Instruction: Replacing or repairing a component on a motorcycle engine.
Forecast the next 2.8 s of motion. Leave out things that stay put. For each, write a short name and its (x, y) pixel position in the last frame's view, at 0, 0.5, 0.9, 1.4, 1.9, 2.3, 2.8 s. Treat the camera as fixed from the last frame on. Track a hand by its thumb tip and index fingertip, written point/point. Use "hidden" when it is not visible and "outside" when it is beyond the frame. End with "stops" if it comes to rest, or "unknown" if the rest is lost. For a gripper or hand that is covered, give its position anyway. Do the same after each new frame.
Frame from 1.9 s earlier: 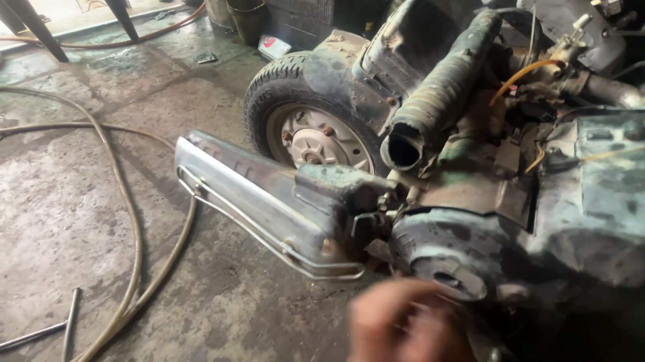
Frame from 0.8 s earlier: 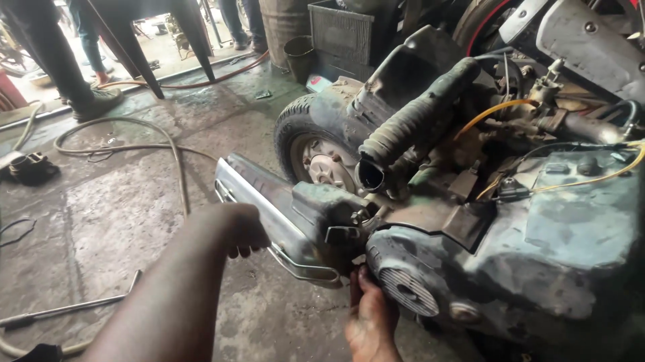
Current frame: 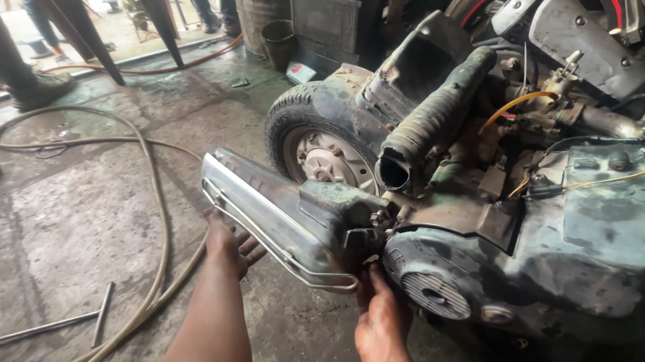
left hand: (209, 207)/(233, 225) (217, 215)/(245, 203) (216, 218)/(240, 203) (215, 220)/(239, 206) (217, 217)/(238, 206) (215, 219)/(239, 207) (212, 212)/(232, 222)
right hand: (376, 268)/(381, 265) (371, 273)/(377, 270) (377, 281)/(379, 276) (378, 282)/(380, 277) (373, 282)/(373, 275) (379, 281)/(379, 275) (376, 278)/(374, 273)

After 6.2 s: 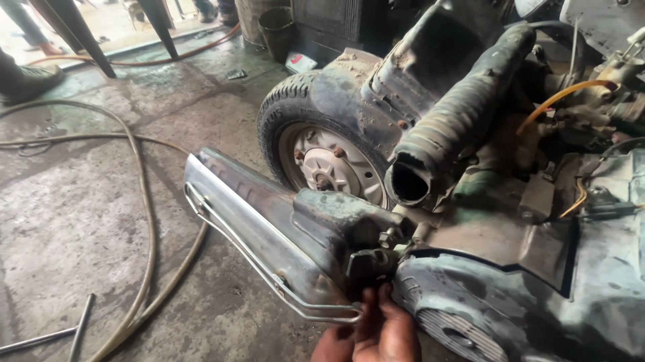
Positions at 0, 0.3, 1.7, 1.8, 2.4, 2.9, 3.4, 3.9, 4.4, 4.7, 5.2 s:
left hand: (353, 338)/(355, 331) (347, 355)/(344, 353) (374, 281)/(369, 283) (374, 281)/(370, 283) (381, 284)/(375, 278) (380, 280)/(375, 279) (383, 282)/(373, 274) (379, 275)/(378, 278) (383, 276)/(381, 275) (382, 274)/(377, 273) (377, 276)/(374, 275)
right hand: (387, 291)/(387, 286) (387, 292)/(385, 287) (383, 314)/(353, 288) (384, 308)/(357, 283) (387, 289)/(368, 261) (393, 290)/(374, 266) (392, 286)/(373, 263) (393, 287)/(373, 264) (423, 203)/(398, 195) (412, 155)/(388, 145) (284, 228)/(292, 173)

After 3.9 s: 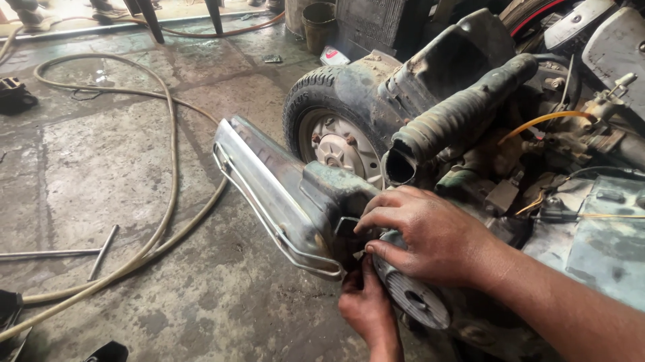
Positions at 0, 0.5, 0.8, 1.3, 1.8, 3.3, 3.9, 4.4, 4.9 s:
exhaust muffler with chrome heat shield: (288, 196) (288, 196) (288, 196) (279, 199) (277, 198) (277, 199) (274, 197) (277, 194) (283, 202)
left hand: (366, 253)/(365, 258) (369, 257)/(368, 257) (370, 261)/(367, 261) (366, 263)/(363, 263) (365, 260)/(356, 268) (366, 269)/(361, 267) (366, 275)/(360, 261) (362, 265)/(354, 269) (365, 263)/(359, 283)
right hand: (372, 249)/(360, 229) (410, 184)/(391, 175) (406, 138)/(388, 128) (291, 191)/(306, 148) (290, 194)/(320, 169) (291, 184)/(318, 164) (290, 183)/(316, 161) (294, 182)/(316, 157) (277, 182)/(297, 180)

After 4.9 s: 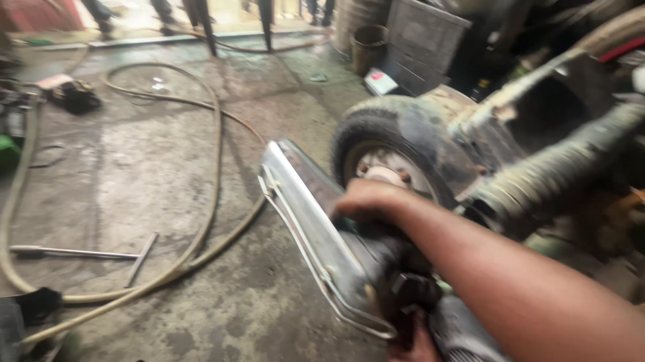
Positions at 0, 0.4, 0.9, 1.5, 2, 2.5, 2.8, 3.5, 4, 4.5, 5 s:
left hand: (412, 309)/(403, 330) (411, 304)/(394, 312) (416, 307)/(407, 310) (414, 312)/(402, 315) (415, 319)/(405, 311) (410, 311)/(402, 316) (410, 309)/(405, 318) (411, 306)/(407, 314) (416, 321)/(408, 309) (411, 315)/(401, 311) (413, 317)/(402, 311)
right hand: (333, 217)/(353, 215) (338, 222)/(366, 214) (354, 242)/(382, 199) (355, 227)/(386, 203) (355, 229)/(386, 203) (356, 228)/(388, 204) (355, 226)/(387, 204) (357, 228)/(388, 203) (356, 229)/(389, 206) (355, 229)/(385, 205) (356, 231)/(379, 204)

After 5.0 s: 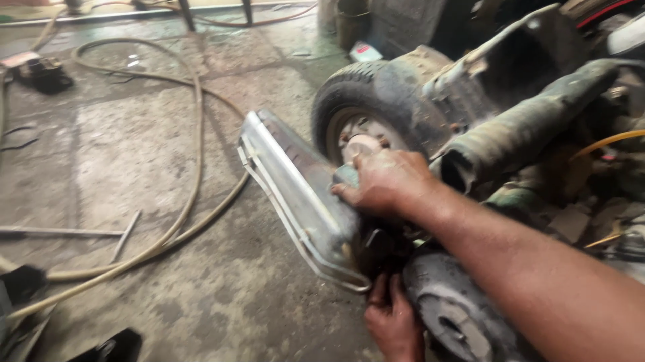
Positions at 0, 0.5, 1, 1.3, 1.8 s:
exhaust muffler with chrome heat shield: (310, 196) (318, 207) (305, 203) (311, 208) (288, 201)
left hand: (394, 276)/(385, 272) (335, 352)/(340, 343) outside outside (245, 277)/(226, 279)
right hand: (335, 192)/(359, 167) (335, 195)/(358, 168) (328, 203)/(347, 161) (327, 206)/(352, 163) (314, 203)/(347, 172)

